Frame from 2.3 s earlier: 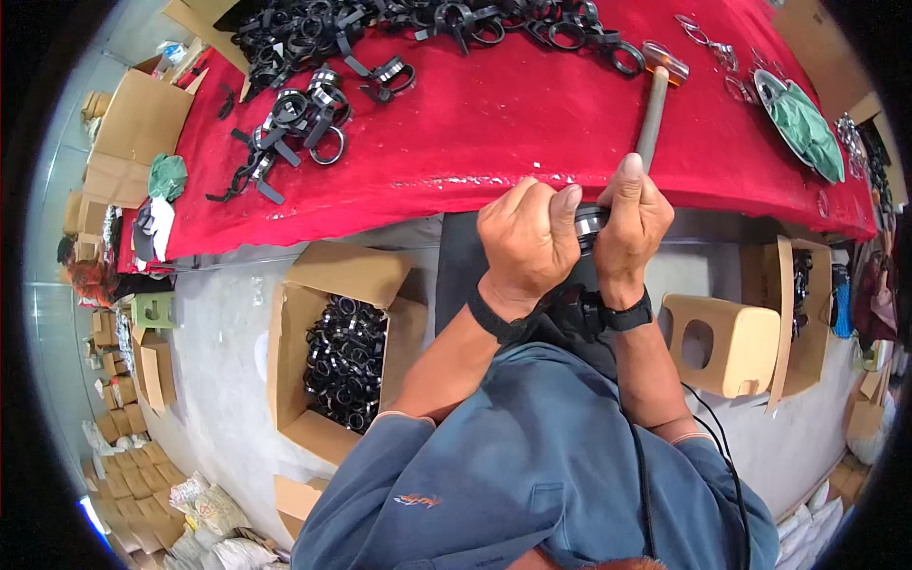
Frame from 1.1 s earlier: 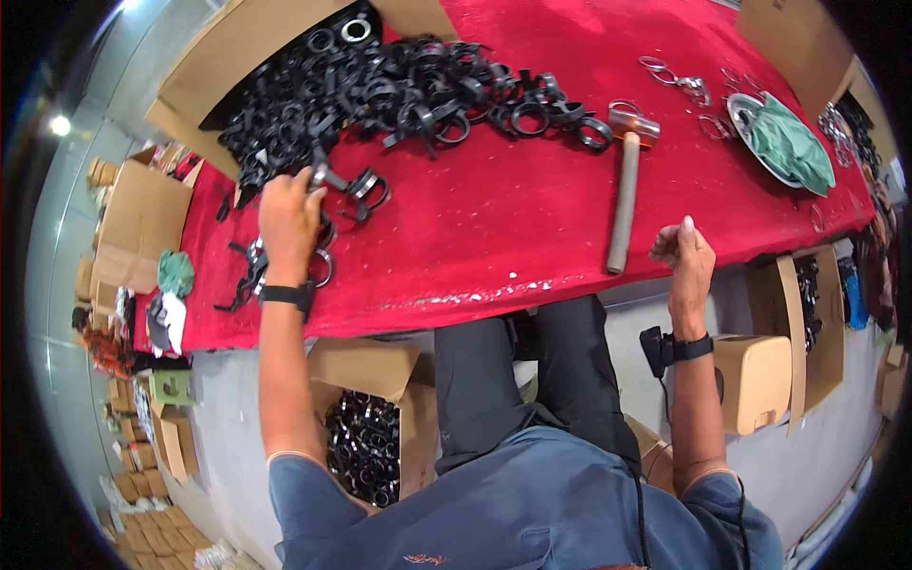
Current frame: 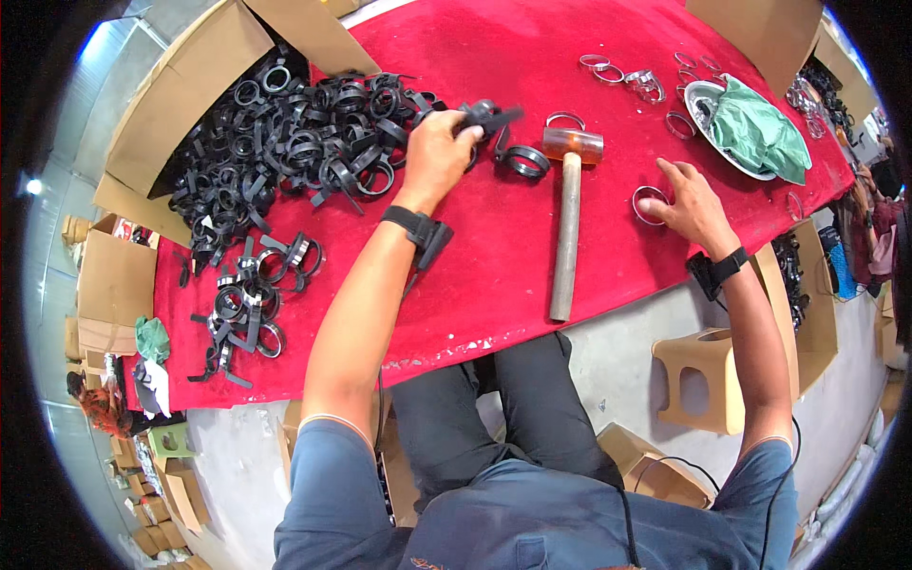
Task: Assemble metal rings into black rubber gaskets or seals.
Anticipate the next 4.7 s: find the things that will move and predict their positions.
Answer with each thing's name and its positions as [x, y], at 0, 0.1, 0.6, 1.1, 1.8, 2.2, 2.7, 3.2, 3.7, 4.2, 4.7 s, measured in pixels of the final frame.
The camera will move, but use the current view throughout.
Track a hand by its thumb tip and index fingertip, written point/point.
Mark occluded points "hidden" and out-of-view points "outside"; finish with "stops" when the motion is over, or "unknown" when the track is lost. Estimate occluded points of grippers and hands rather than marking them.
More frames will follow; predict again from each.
black rubber gasket with tab: [482, 117] [453, 111] [351, 127] [442, 352] [437, 413] [451, 422] [467, 435] [471, 443] [476, 442] [485, 425] [484, 449]
shiny metal ring: [650, 205] [646, 202] [625, 216] [550, 377] [520, 428] [519, 433] [496, 440] [493, 444] [497, 444] [509, 417] hidden
left hand: [477, 134]/[470, 121] [444, 113]/[447, 114] [336, 135]/[345, 141] [393, 335]/[421, 348] [395, 427]/[420, 386] [414, 439]/[418, 358] [475, 468]/[437, 385] [477, 471]/[455, 403] [476, 467]/[462, 413] [486, 451]/[472, 418] [502, 454]/[491, 420]
right hand: [651, 195]/[663, 162] [639, 206]/[646, 167] [619, 227]/[629, 191] [629, 371]/[543, 292] [559, 450]/[520, 346] [531, 481]/[518, 361] [496, 483]/[494, 388] [487, 483]/[480, 402] [488, 482]/[483, 407] [486, 450]/[512, 388] [504, 405]/[520, 409]

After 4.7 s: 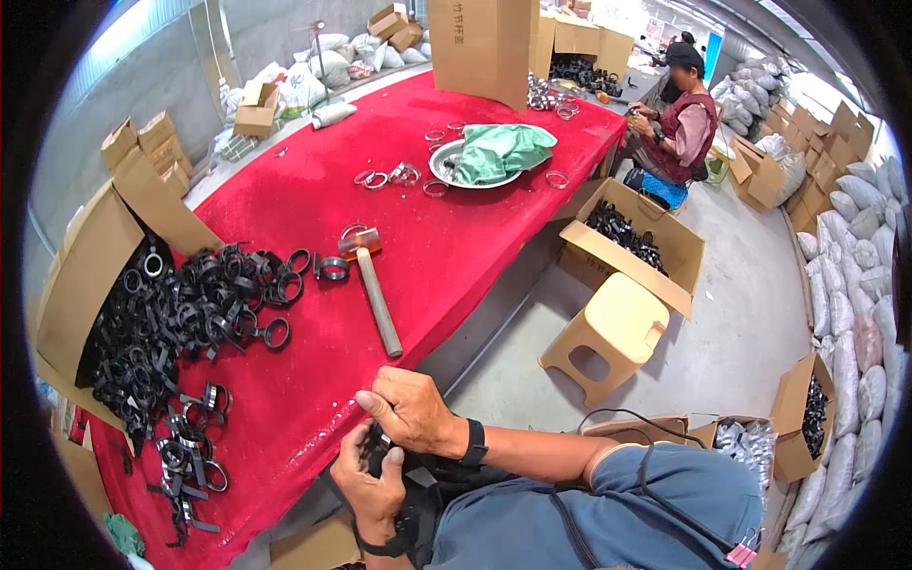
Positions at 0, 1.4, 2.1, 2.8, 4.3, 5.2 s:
black rubber gasket with tab: [378, 445] [391, 405] [364, 413] [381, 431] [422, 445] [380, 453]
shiny metal ring: hidden [400, 399] [373, 409] [389, 425] hidden [423, 414]
left hand: [393, 442]/[375, 427] [385, 407]/[382, 405] [364, 423]/[362, 421] [389, 436]/[368, 405] [441, 462]/[402, 425] [406, 467]/[359, 432]
right hand: [361, 395]/[384, 404] [381, 340]/[390, 369] [386, 444]/[354, 386] [399, 455]/[368, 408] [410, 415]/[403, 421] [421, 377]/[389, 403]

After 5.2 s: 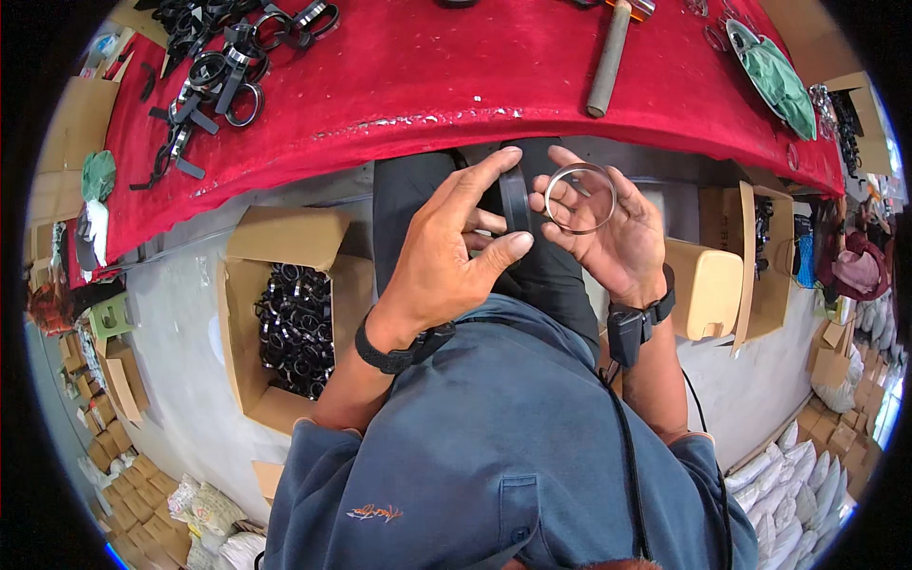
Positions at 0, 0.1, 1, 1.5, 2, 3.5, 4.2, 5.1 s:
black rubber gasket with tab: [514, 199] [507, 198] [489, 207] [512, 222] [523, 228] [526, 232] [518, 225] [514, 223]
shiny metal ring: [580, 198] [584, 199] [581, 223] [565, 223] [552, 230] [548, 231] [541, 224] [538, 224]
left hand: [529, 241]/[511, 154] [520, 241]/[504, 154] [502, 261]/[474, 146] [511, 272]/[501, 158] [503, 264]/[520, 180] [525, 279]/[529, 190] [518, 273]/[522, 179] [513, 274]/[511, 174]
right hand: [619, 164]/[554, 152] [620, 167]/[558, 155] [621, 266]/[576, 157] [571, 270]/[579, 167] [538, 275]/[552, 187] [534, 275]/[551, 186] [527, 261]/[546, 182] [521, 268]/[545, 182]

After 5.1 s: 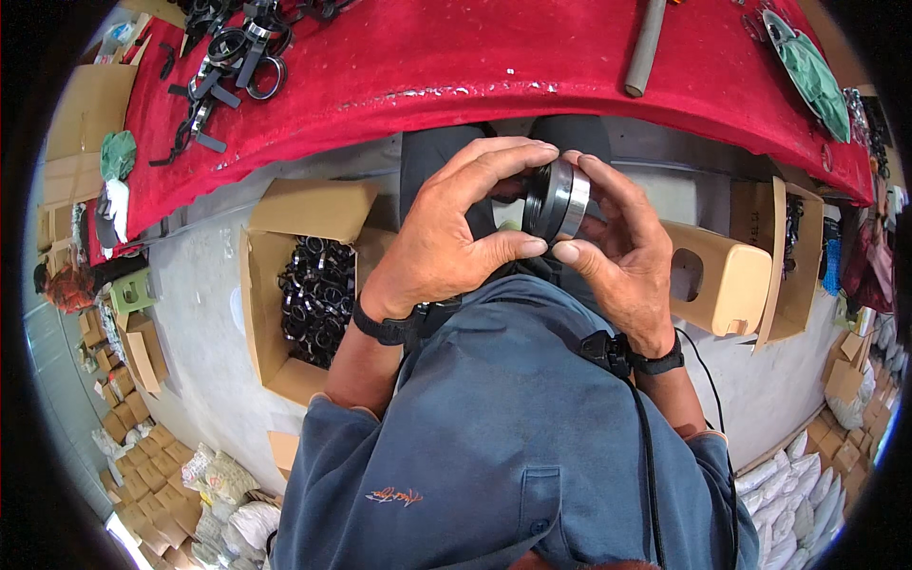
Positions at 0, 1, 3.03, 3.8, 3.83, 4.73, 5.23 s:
black rubber gasket with tab: [549, 201] [553, 212] [587, 164] [435, 89] [395, 79] hidden hidden
shiny metal ring: [574, 204] [576, 214] [593, 165] [429, 89] [386, 79] hidden hidden
left hand: [546, 255]/[547, 149] [539, 261]/[558, 168] [533, 103]/[548, 126] [425, 135]/[401, 109] [392, 119]/[367, 95] outside outside
right hand: [555, 249]/[582, 160] [555, 255]/[581, 168] [644, 97]/[603, 134] [485, 11]/[442, 65] [481, 10]/[435, 61] outside outside

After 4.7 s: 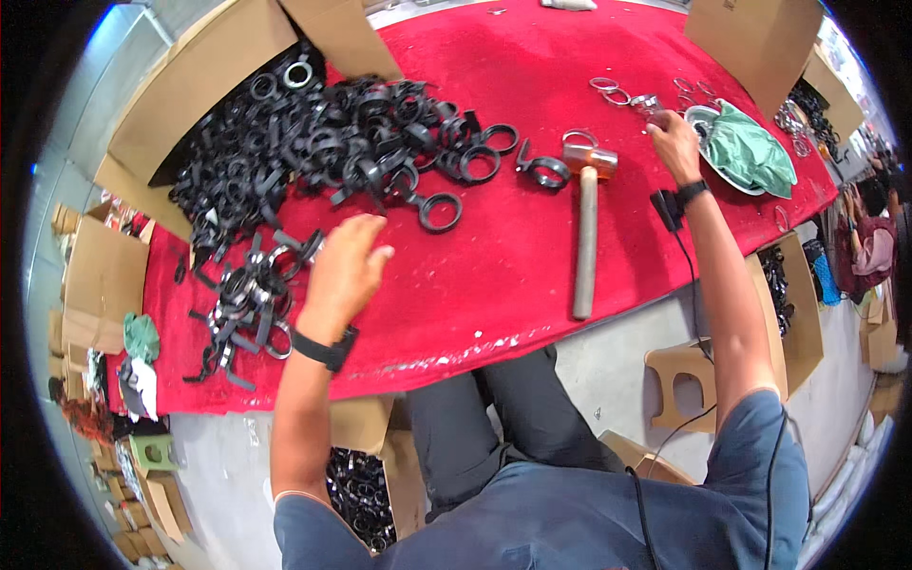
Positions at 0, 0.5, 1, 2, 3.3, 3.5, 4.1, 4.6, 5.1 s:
black rubber gasket with tab: [440, 212] [456, 199] [453, 220] [466, 392] [488, 435] [490, 437] [507, 432] [506, 434] [499, 444]
shiny metal ring: [579, 140] [586, 144] [646, 176] [583, 377] [507, 440] [506, 439] [522, 441] [514, 452] [512, 454]
left hand: [385, 248]/[379, 217] [463, 223]/[454, 186] [458, 237]/[452, 194] [432, 393]/[453, 330] [501, 470]/[474, 386] [507, 480]/[479, 390] [513, 469]/[481, 388] [515, 474]/[482, 398] [504, 483]/[478, 406]
right hand: [651, 126]/[656, 119] [597, 139]/[599, 135] [646, 192]/[646, 186] [641, 371]/[576, 285] [509, 469]/[509, 383] [508, 470]/[509, 383] [529, 468]/[524, 371] [528, 474]/[528, 375] [521, 481]/[514, 395]

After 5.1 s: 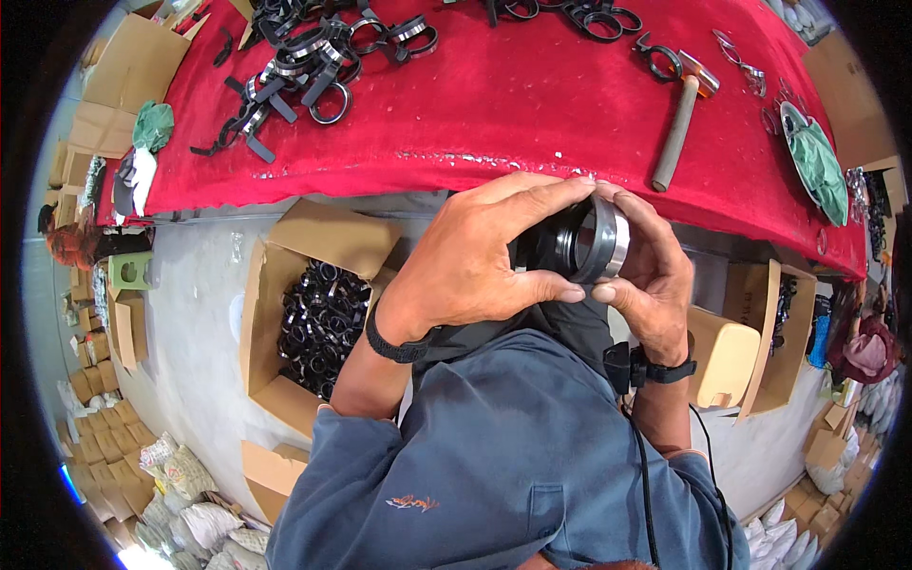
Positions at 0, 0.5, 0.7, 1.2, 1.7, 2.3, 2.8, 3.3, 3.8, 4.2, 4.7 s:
black rubber gasket with tab: [589, 238] [571, 247] [579, 275] [597, 250] [615, 280] [575, 221] [567, 255] [547, 246] [558, 260] stops
shiny metal ring: [616, 242] [592, 246] [592, 283] [600, 264] [620, 293] [593, 226] [584, 260] [593, 262] [578, 264] [574, 267] [577, 274]
left hand: [567, 299]/[585, 182] [557, 306]/[573, 190] [549, 323]/[581, 222] [593, 291]/[595, 231] [611, 313]/[611, 262] [579, 241]/[578, 224] [583, 305]/[565, 193] [557, 291]/[551, 193] [553, 315]/[570, 208] [549, 317]/[567, 212] [550, 318]/[571, 217]
right hand: [590, 299]/[617, 192] [601, 270]/[600, 203] [651, 215]/[599, 211] [662, 207]/[630, 227] [658, 227]/[629, 255] [576, 297]/[621, 192] [559, 301]/[586, 215] [570, 310]/[598, 217] [552, 315]/[577, 217] [549, 314]/[575, 219] [553, 312]/[575, 226]

